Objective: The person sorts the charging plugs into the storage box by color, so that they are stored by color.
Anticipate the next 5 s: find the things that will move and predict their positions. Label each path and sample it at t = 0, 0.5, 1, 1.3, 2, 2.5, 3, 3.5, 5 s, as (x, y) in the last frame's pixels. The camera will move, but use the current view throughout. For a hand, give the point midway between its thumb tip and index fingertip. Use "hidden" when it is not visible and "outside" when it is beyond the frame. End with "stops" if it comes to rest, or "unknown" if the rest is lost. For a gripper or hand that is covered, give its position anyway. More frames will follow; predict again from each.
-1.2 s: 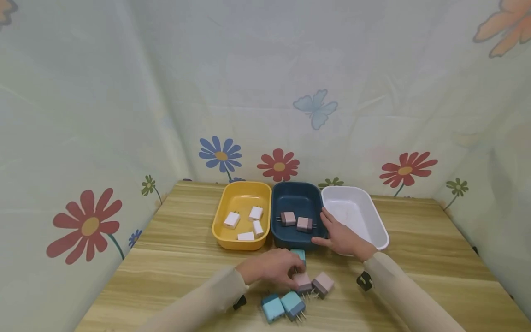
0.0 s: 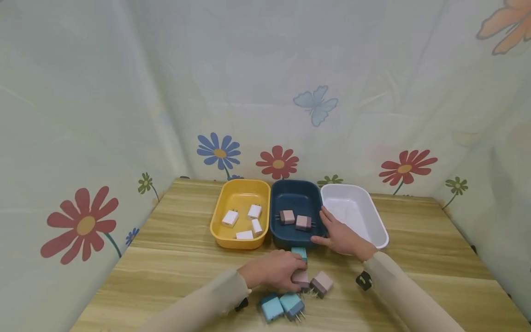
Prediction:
pink charging plug: (301, 279) (295, 267) (291, 245) (291, 243) (291, 243) (290, 234) (288, 224) (287, 224) (283, 226)
left hand: (298, 278) (292, 265) (288, 246) (288, 242) (288, 242) (287, 232) (284, 223) (283, 222) (310, 269)

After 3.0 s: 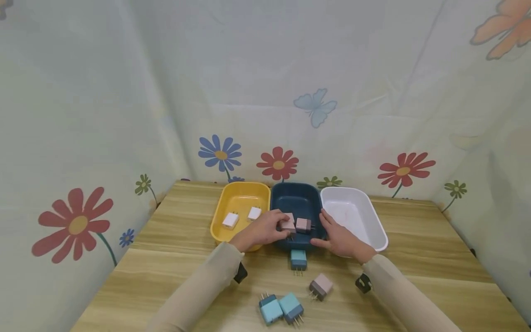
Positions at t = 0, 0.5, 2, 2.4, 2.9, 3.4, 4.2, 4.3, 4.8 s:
left hand: (285, 224) (283, 223) (311, 270) (317, 280) (316, 283) (314, 281) stops

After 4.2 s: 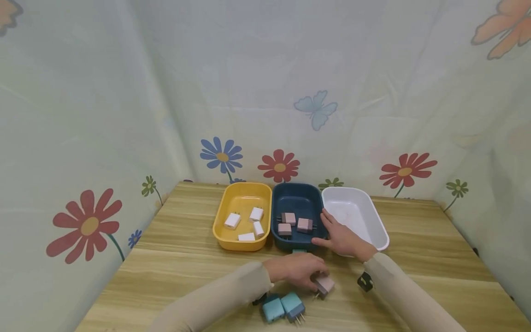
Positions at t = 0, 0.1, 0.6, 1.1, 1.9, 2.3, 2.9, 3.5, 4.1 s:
pink charging plug: (324, 285) (324, 285) (321, 284) (314, 277) (304, 253) (305, 252) (306, 246) (305, 238) (304, 230)
left hand: (316, 281) (316, 281) (315, 282) (307, 275) (299, 252) (300, 251) (301, 246) (300, 237) (299, 231)

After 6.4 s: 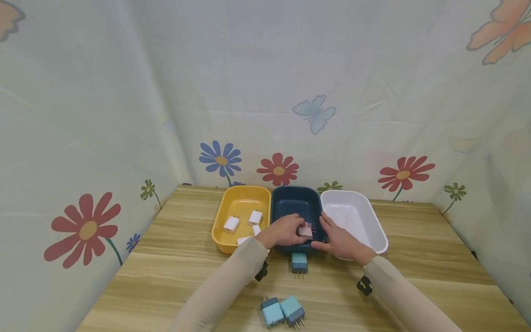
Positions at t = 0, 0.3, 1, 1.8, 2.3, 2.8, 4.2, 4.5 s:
blue charging plug: (271, 313) (271, 313) (271, 313) (271, 313) (271, 313) (271, 310) (309, 251) (320, 243)
left hand: (299, 231) (292, 225) (284, 239) (281, 269) (273, 301) (268, 307) (304, 250) (316, 243)

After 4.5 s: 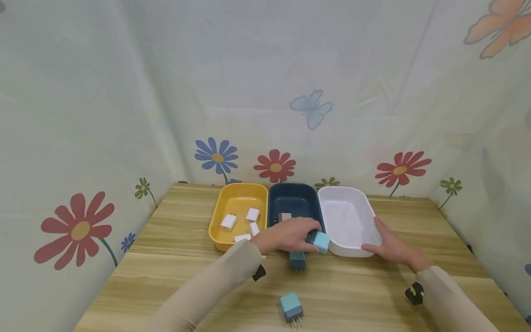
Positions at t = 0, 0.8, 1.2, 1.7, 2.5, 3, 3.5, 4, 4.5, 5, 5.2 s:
blue charging plug: (319, 240) (331, 233) (334, 235) (335, 234) (335, 232) (335, 231) (337, 229) (337, 225) (345, 237) stops
left hand: (314, 240) (326, 235) stops

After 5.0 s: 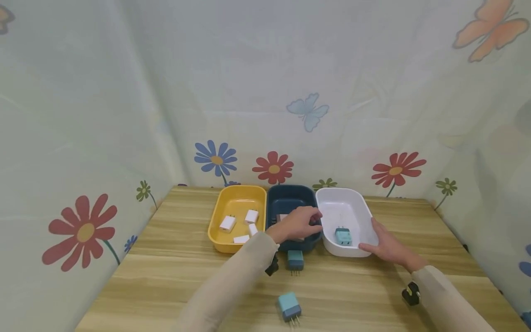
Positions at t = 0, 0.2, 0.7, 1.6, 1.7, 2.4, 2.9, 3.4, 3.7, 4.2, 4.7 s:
blue charging plug: (290, 306) (290, 306) (290, 306) (290, 305) (290, 305) (293, 292) (303, 284) (310, 274) (314, 268) (321, 244) (325, 235)
left hand: (316, 222) (310, 228) (293, 260) (284, 300) (284, 300) (288, 290) (298, 281) (305, 272) (310, 265) (317, 244) (319, 233)

